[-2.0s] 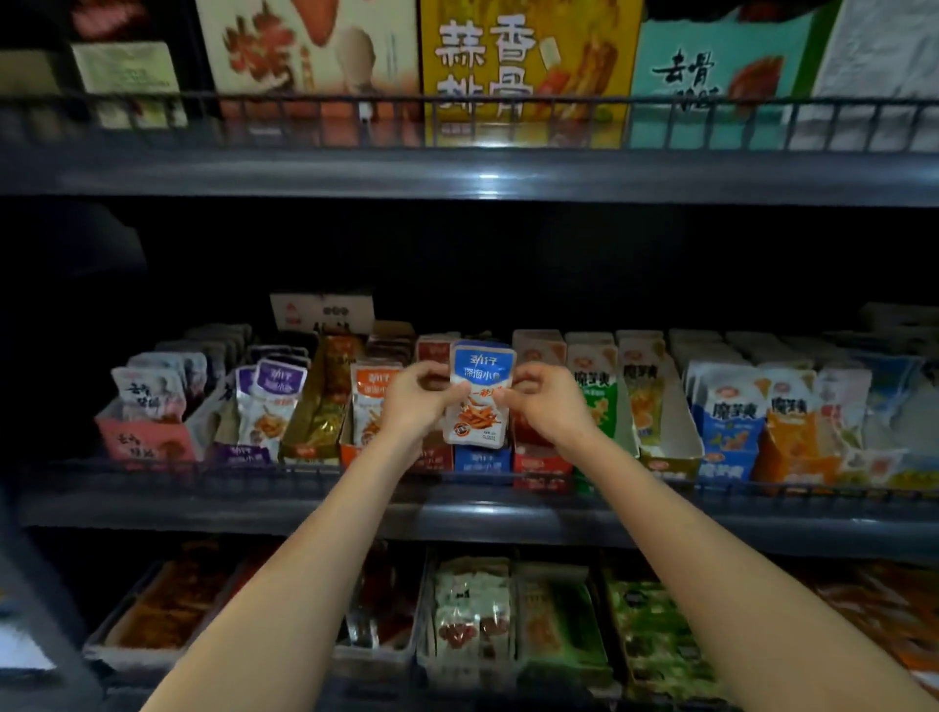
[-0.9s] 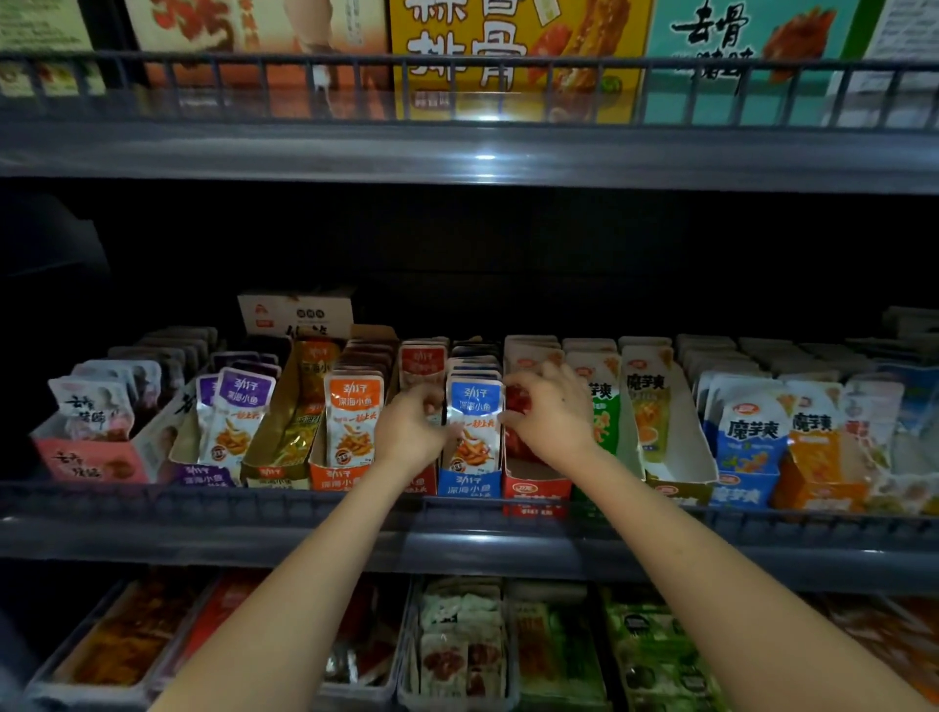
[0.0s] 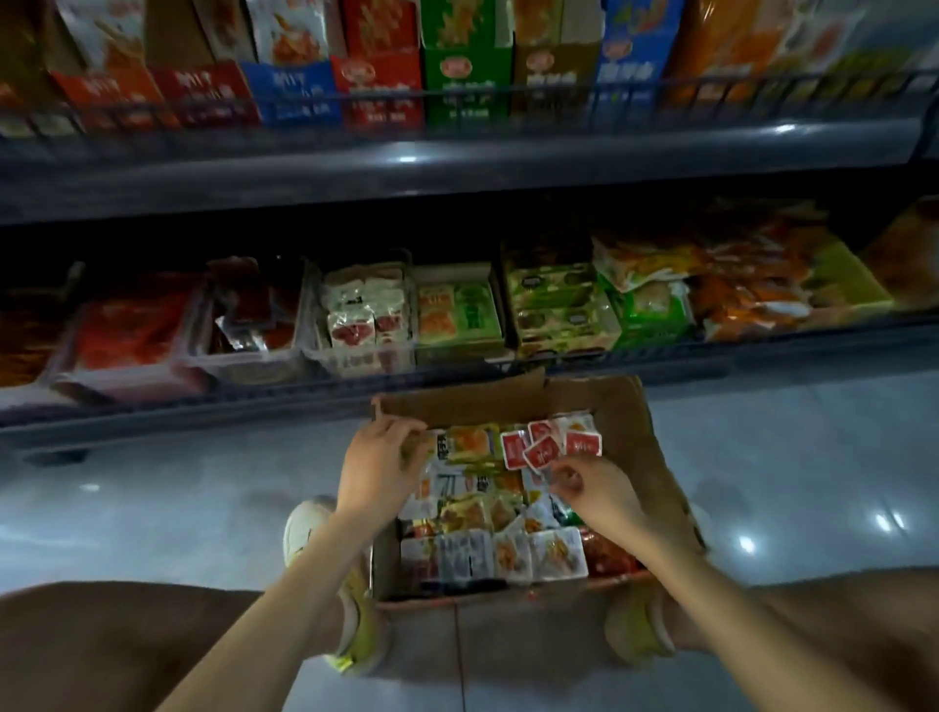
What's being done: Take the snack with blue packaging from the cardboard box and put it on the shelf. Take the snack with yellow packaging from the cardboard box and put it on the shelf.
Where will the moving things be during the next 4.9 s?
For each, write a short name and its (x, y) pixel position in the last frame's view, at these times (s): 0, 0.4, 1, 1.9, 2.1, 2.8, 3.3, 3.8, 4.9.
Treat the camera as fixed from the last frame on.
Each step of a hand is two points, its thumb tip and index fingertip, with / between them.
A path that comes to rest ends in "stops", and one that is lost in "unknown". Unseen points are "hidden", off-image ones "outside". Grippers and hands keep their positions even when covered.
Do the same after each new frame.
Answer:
yellow and white snack packets: (465, 443) (465, 443) (461, 442) (437, 481) (439, 482) (452, 481) (480, 454) (484, 468) (475, 372)
left hand: (421, 442)/(423, 428) (422, 447)/(412, 422) (412, 448)/(404, 425) (436, 482)/(409, 462) (434, 484)/(410, 463) (444, 481)/(420, 466) (463, 441)/(465, 432) (458, 420)/(485, 431) (453, 332)/(470, 328)
right hand: (551, 479)/(548, 478) (498, 465)/(513, 450) (485, 448)/(486, 453) (486, 447)/(497, 434) (471, 458)/(489, 421) (496, 465)/(509, 485) (479, 455)/(485, 472) (506, 422)/(499, 429) (490, 330)/(483, 296)

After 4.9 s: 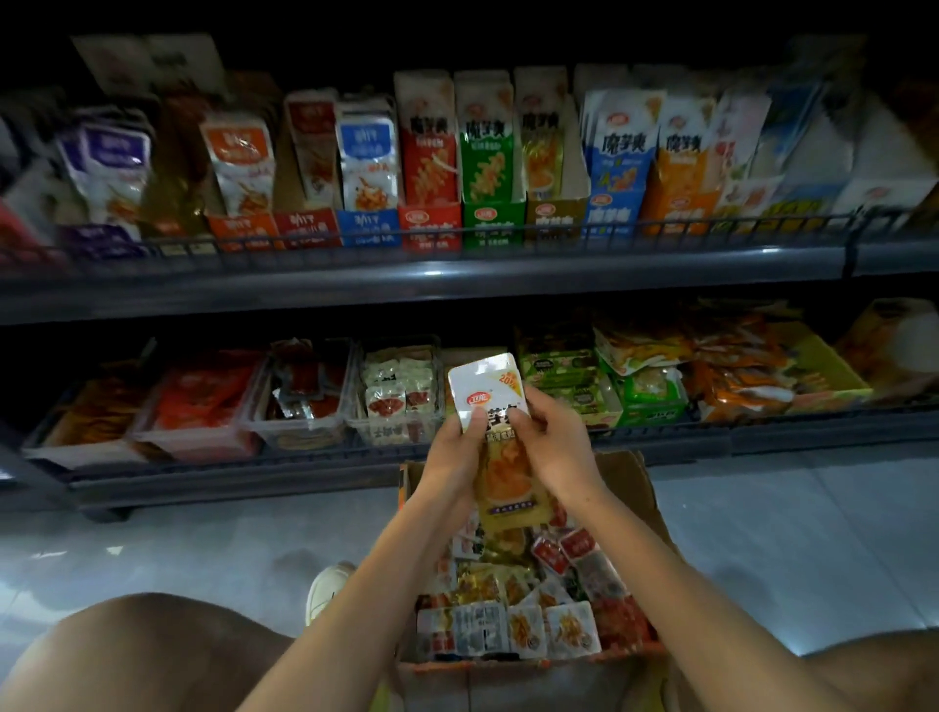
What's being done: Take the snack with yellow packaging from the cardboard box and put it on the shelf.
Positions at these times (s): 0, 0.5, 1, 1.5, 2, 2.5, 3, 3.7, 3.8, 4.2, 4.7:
yellow and white snack packets: (497, 437) (384, 212) (319, 118) (295, 140) (441, 111) (555, 90) (554, 97) (552, 101) (551, 105) (547, 134) (545, 158)
left hand: (480, 407)/(493, 404) (364, 170)/(348, 157) (294, 82)/(280, 61) (272, 101)/(255, 87) (427, 88)/(407, 53) (539, 70)/(525, 55) (538, 78)/(533, 71) (540, 86)/(535, 66) (540, 91)/(533, 75) (544, 107)/(523, 96) (531, 111)/(517, 56)
right hand: (509, 406)/(503, 379) (403, 178)/(398, 155) (340, 93)/(334, 72) (311, 109)/(308, 100) (467, 79)/(464, 72) (576, 52)/(581, 53) (562, 65)/(574, 53) (574, 71)/(580, 62) (572, 76)/(573, 70) (562, 108)/(571, 101) (561, 114)/(567, 96)

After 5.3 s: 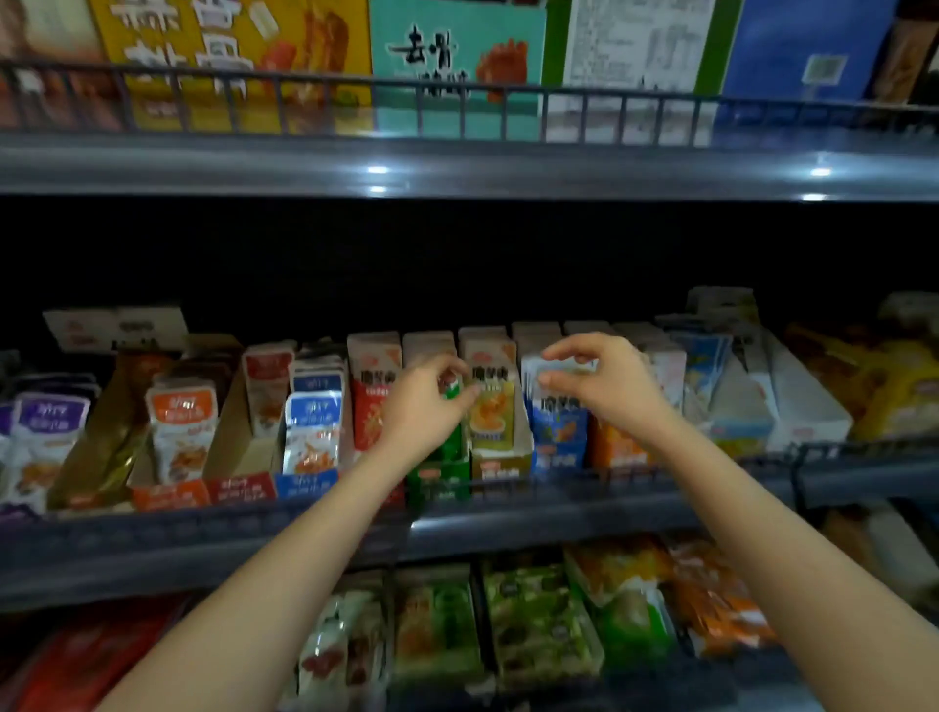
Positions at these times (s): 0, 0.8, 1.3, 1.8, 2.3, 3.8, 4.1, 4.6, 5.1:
yellow and white snack packets: hidden outside outside outside outside outside outside (469, 582) (492, 365)
left hand: (477, 384)/(467, 368) outside outside outside outside outside outside (457, 558)/(451, 529) (482, 361)/(468, 344)
right hand: (538, 373)/(542, 354) outside outside outside outside outside outside (495, 556)/(493, 557) (509, 351)/(519, 353)

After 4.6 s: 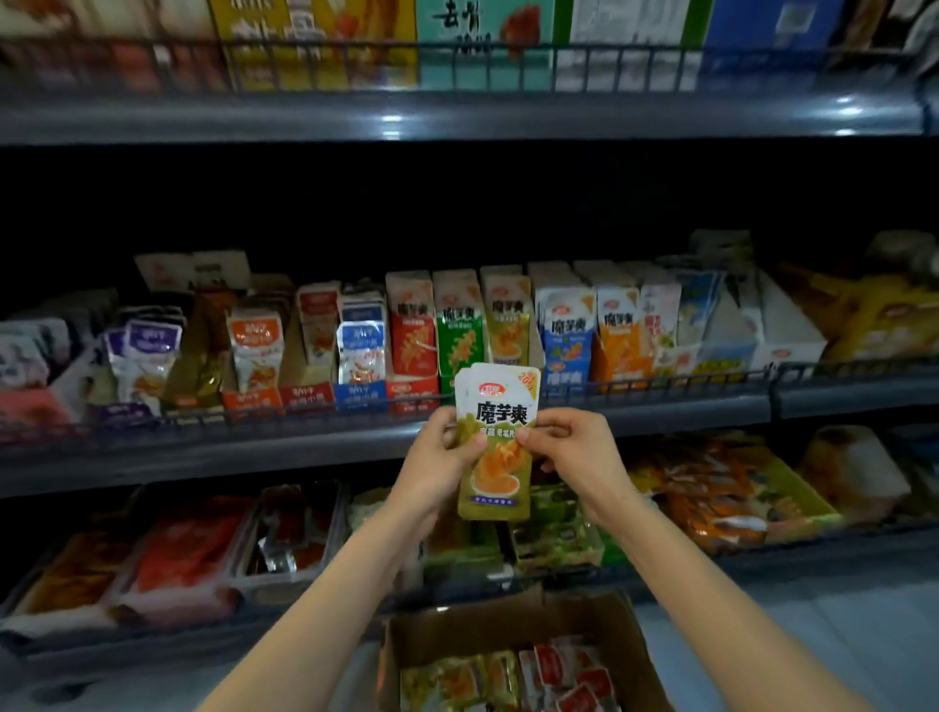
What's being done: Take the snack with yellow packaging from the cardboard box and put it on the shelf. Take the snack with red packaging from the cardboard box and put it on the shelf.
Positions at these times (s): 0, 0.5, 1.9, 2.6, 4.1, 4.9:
yellow and white snack packets: (496, 442) (511, 294) (511, 329) (514, 326) hidden hidden
red and white snack packets: (584, 697) hidden hidden hidden outside (499, 705)
left hand: (486, 431)/(481, 413) (503, 291)/(491, 278) (501, 306)/(484, 281) (490, 370)/(487, 359) outside (492, 686)/(487, 678)
right hand: (515, 430)/(514, 428) (525, 282)/(534, 285) (521, 290)/(527, 279) (548, 372)/(555, 358) outside outside/(594, 708)

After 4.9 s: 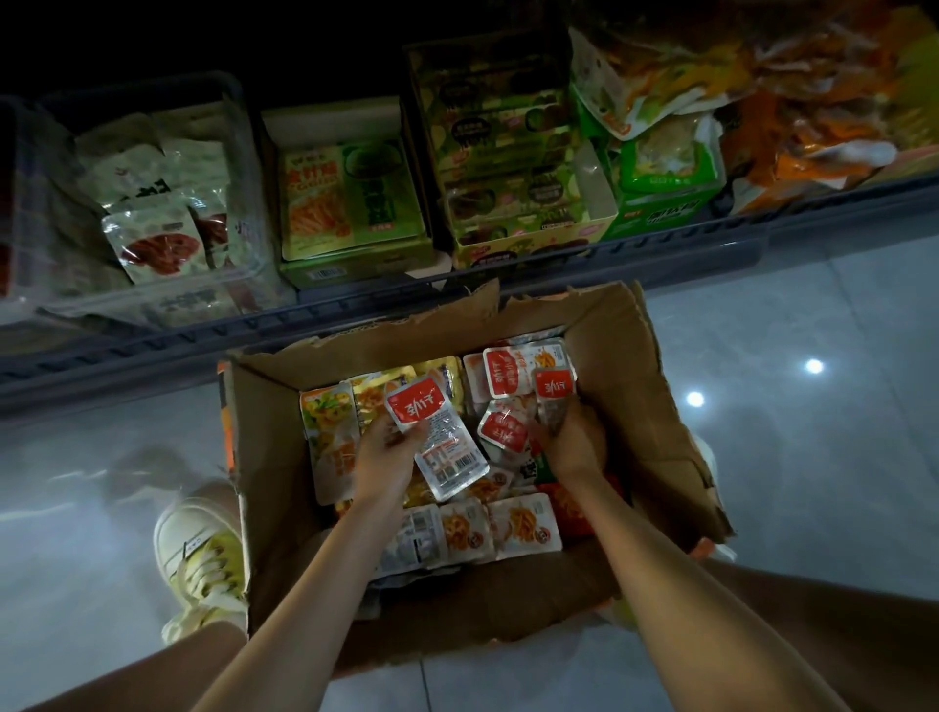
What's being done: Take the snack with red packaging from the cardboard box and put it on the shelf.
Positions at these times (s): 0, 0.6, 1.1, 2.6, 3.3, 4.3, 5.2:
red and white snack packets: (437, 436) (440, 459) (421, 452) (405, 467) (404, 452) (369, 565) hidden
left hand: (426, 416)/(418, 408) (414, 429)/(417, 426) (424, 437)/(413, 421) (412, 438)/(395, 415) (407, 429)/(392, 410) (382, 533)/(398, 371) unknown
right hand: (531, 416)/(555, 404) (453, 445)/(453, 447) (496, 405)/(499, 408) (456, 452)/(447, 448) (531, 419)/(534, 429) unknown

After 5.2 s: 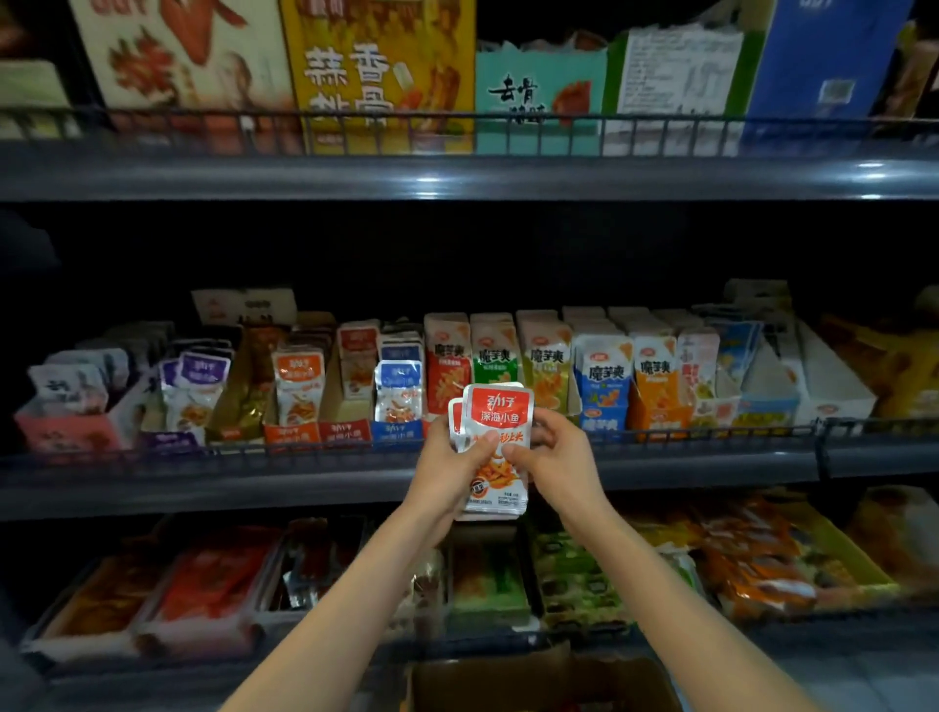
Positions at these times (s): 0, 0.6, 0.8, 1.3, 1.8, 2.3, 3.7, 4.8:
red and white snack packets: (493, 451) (323, 395) (267, 389) (260, 368) (348, 353) (336, 357) (348, 375) (360, 370)
left hand: (499, 431)/(483, 410) (325, 379)/(313, 364) (272, 376)/(261, 365) (258, 359)/(248, 347) (350, 341)/(337, 343) (339, 347)/(334, 340) (350, 366)/(335, 344) (359, 365)/(345, 336)
right hand: (500, 446)/(509, 413) (330, 390)/(343, 360) (276, 385)/(286, 356) (266, 366)/(279, 338) (349, 346)/(362, 327) (340, 350)/(354, 337) (360, 365)/(370, 349) (363, 350)/(380, 325)

